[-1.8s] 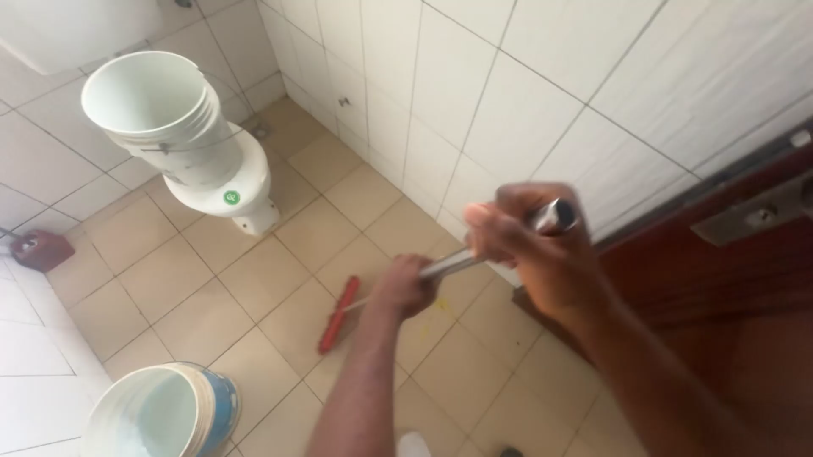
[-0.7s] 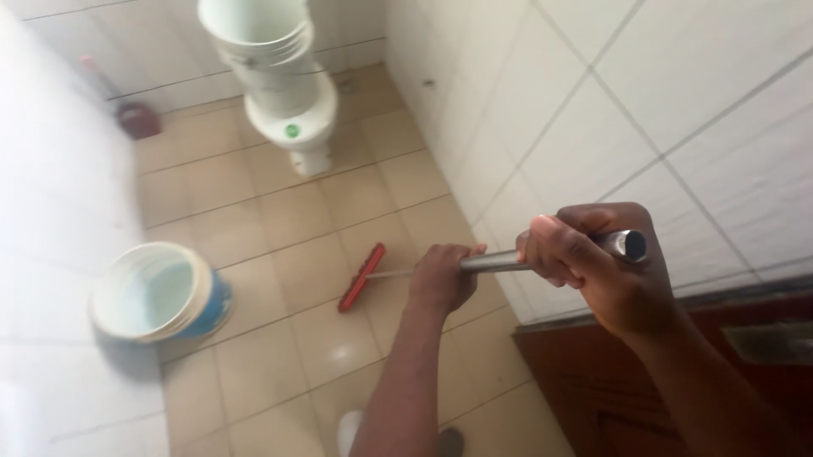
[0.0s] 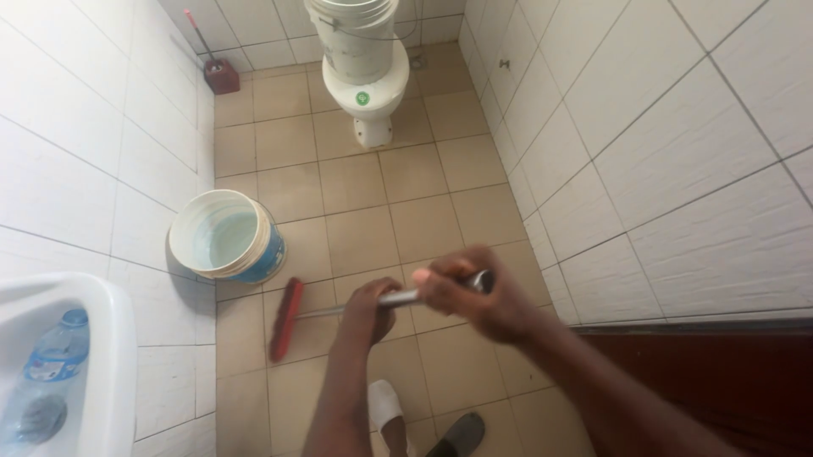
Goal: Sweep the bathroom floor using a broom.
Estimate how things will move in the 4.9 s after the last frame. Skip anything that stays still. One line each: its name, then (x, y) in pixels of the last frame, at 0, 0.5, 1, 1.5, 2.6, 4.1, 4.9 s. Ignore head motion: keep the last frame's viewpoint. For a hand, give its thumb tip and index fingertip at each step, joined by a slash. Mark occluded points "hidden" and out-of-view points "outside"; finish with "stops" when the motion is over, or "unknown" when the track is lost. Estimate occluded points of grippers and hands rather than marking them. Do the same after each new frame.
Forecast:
red broom with metal handle: (389, 300) (487, 250) (372, 282) (459, 295) (354, 313) (481, 104) (385, 68)
left hand: (391, 294)/(397, 293) (477, 253)/(484, 253) (369, 283)/(381, 274) (448, 289)/(456, 285) (363, 296)/(356, 302) (479, 124)/(470, 141) (394, 93)/(389, 104)
right hand: (423, 281)/(461, 307) (538, 180)/(578, 226) (389, 236)/(430, 274) (521, 256)/(561, 291) (393, 294)/(393, 318) (548, 2)/(565, 48) (411, 6)/(421, 28)

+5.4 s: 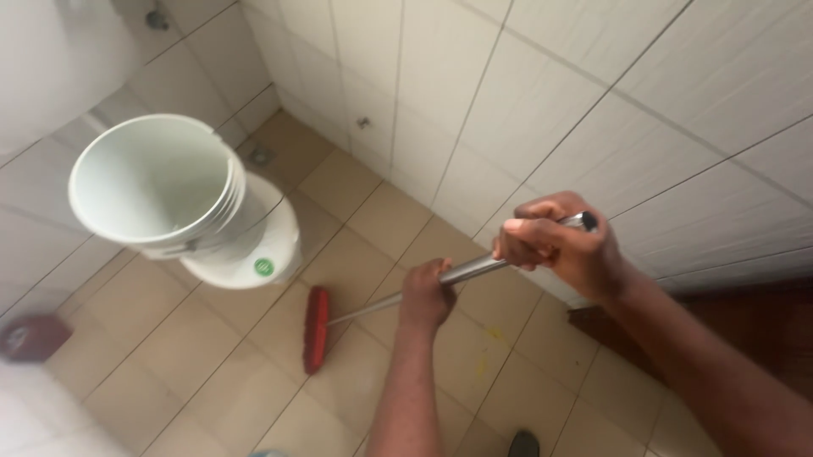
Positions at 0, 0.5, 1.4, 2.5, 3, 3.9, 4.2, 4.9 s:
red broom with metal handle: (451, 275) (422, 278) (548, 338) (506, 229) (535, 165) (551, 172) (565, 146) (481, 169)
left hand: (447, 261)/(445, 273) (419, 252)/(414, 275) (514, 325)/(530, 314) (503, 237)/(504, 237) (520, 191)/(517, 199) (531, 197)/(540, 198) (547, 181)/(555, 178) (472, 191)/(479, 191)
right hand: (518, 220)/(553, 248) (531, 223)/(537, 254) (645, 340)/(672, 377) (565, 214)/(574, 242) (606, 78)/(623, 128) (613, 100)/(640, 137) (627, 41)/(642, 96) (516, 129)/(551, 158)

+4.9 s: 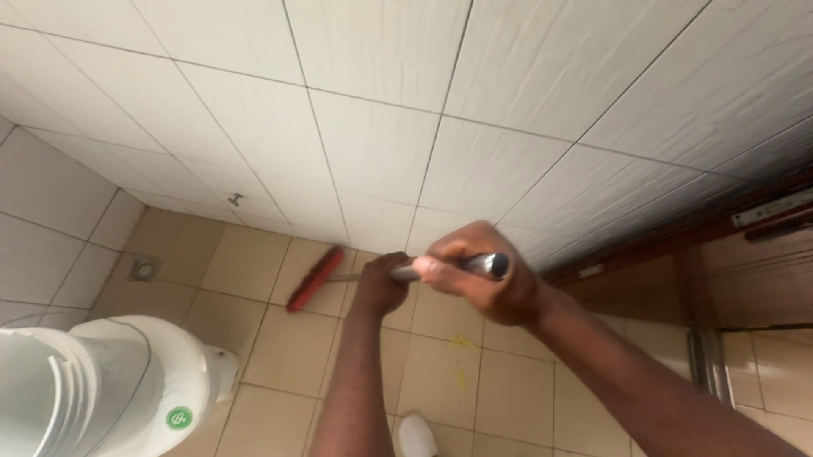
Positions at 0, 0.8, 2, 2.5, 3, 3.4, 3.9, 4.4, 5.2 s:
red broom with metal handle: (401, 273) (486, 256) (689, 321) (781, 344) (731, 376) outside (583, 410) (533, 413) (436, 456)
left hand: (405, 270)/(412, 264) (478, 260)/(484, 264) (640, 312)/(633, 310) (684, 327)/(676, 326) (648, 359)/(658, 343) (727, 381)/(719, 365) (571, 379)/(548, 374) (514, 382)/(506, 382) (431, 393)/(427, 396)
right hand: (419, 266)/(474, 286) (509, 190)/(578, 251) outside outside outside outside outside (640, 456)/outside outside

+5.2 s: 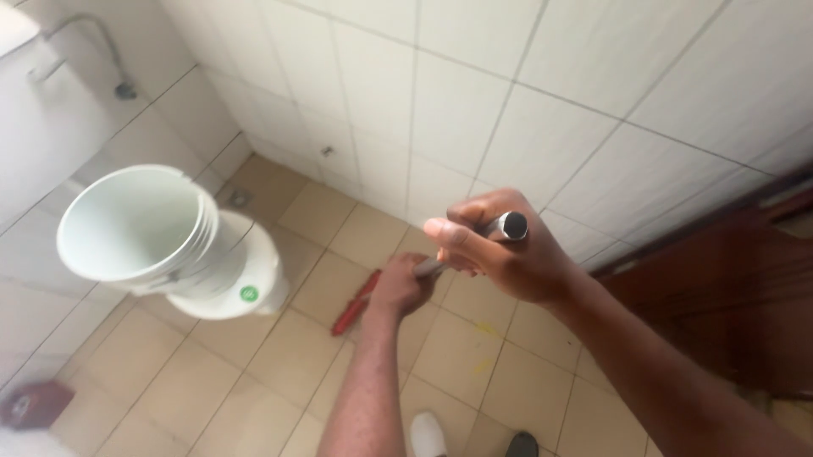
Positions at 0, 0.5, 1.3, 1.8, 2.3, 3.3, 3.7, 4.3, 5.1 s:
red broom with metal handle: (427, 267) (427, 297) (379, 268) (279, 351) (391, 256) (437, 284) (580, 254) (699, 248) (677, 315)
left hand: (436, 268)/(431, 275) (438, 282)/(436, 295) (400, 253)/(392, 272) (308, 327)/(302, 336) (417, 254)/(423, 259) (424, 295)/(432, 286) (545, 266)/(557, 258) (635, 257)/(641, 259) (625, 320)/(638, 319)
right hand: (437, 227)/(482, 261) (458, 272)/(481, 304) (399, 184)/(421, 226) (277, 306)/(307, 332) (392, 181)/(431, 211) (476, 234)/(501, 267) (668, 185)/(713, 220) outside (803, 304)/outside

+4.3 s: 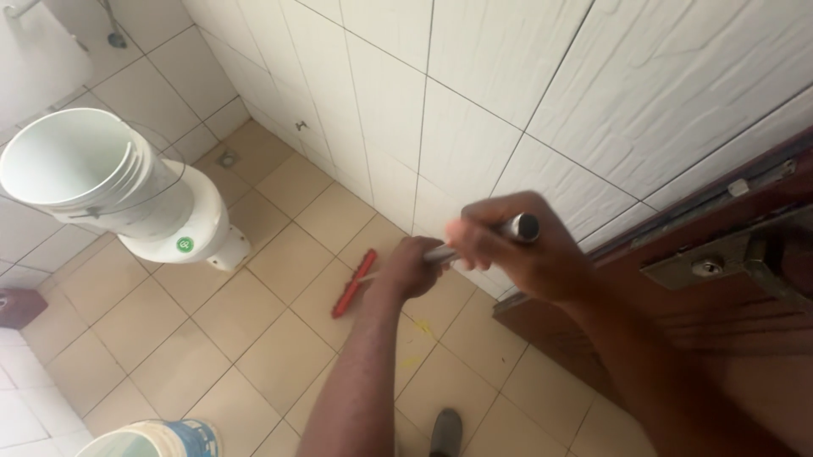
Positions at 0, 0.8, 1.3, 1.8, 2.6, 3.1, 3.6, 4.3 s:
red broom with metal handle: (434, 254) (429, 314) (493, 359) (457, 339) (557, 403) (694, 427) (541, 407) (504, 355)
left hand: (437, 262)/(444, 266) (430, 320)/(444, 322) (488, 357)/(500, 362) (466, 328)/(475, 331) (518, 376)/(535, 363) (636, 395)/(637, 385) (511, 372)/(522, 369) (502, 346)/(511, 349)
right hand: (459, 222)/(478, 259) (446, 306)/(463, 344) (529, 344)/(562, 403) (442, 323)/(489, 381) (641, 438)/outside outside outside (539, 342)/(597, 390)

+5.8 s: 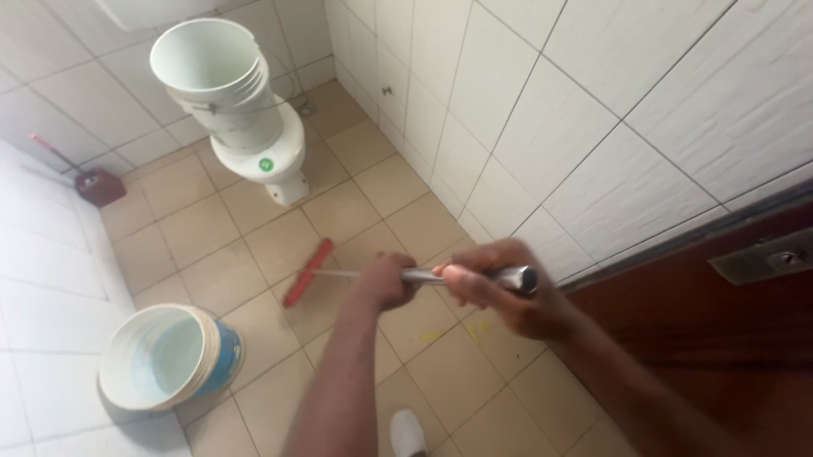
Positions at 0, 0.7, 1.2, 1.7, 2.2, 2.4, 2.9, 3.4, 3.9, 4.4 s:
red broom with metal handle: (413, 275) (519, 371) (662, 417) (508, 436) (568, 385) (611, 368) (417, 431) (436, 414) (483, 410) outside
left hand: (418, 273)/(413, 278) (500, 364)/(506, 361) (612, 389)/(616, 385) (475, 387)/(473, 389) (562, 367)/(558, 370) (599, 340)/(589, 359) (410, 387)/(411, 409) (439, 381)/(441, 385) (476, 365)/(477, 367) (414, 454)/outside
right hand: (454, 271)/(460, 297) (582, 393)/(611, 421) outside outside (667, 369)/(691, 414) (711, 343)/(717, 385) (473, 420)/(492, 453) (483, 382)/(506, 423) (554, 380)/(602, 427) outside

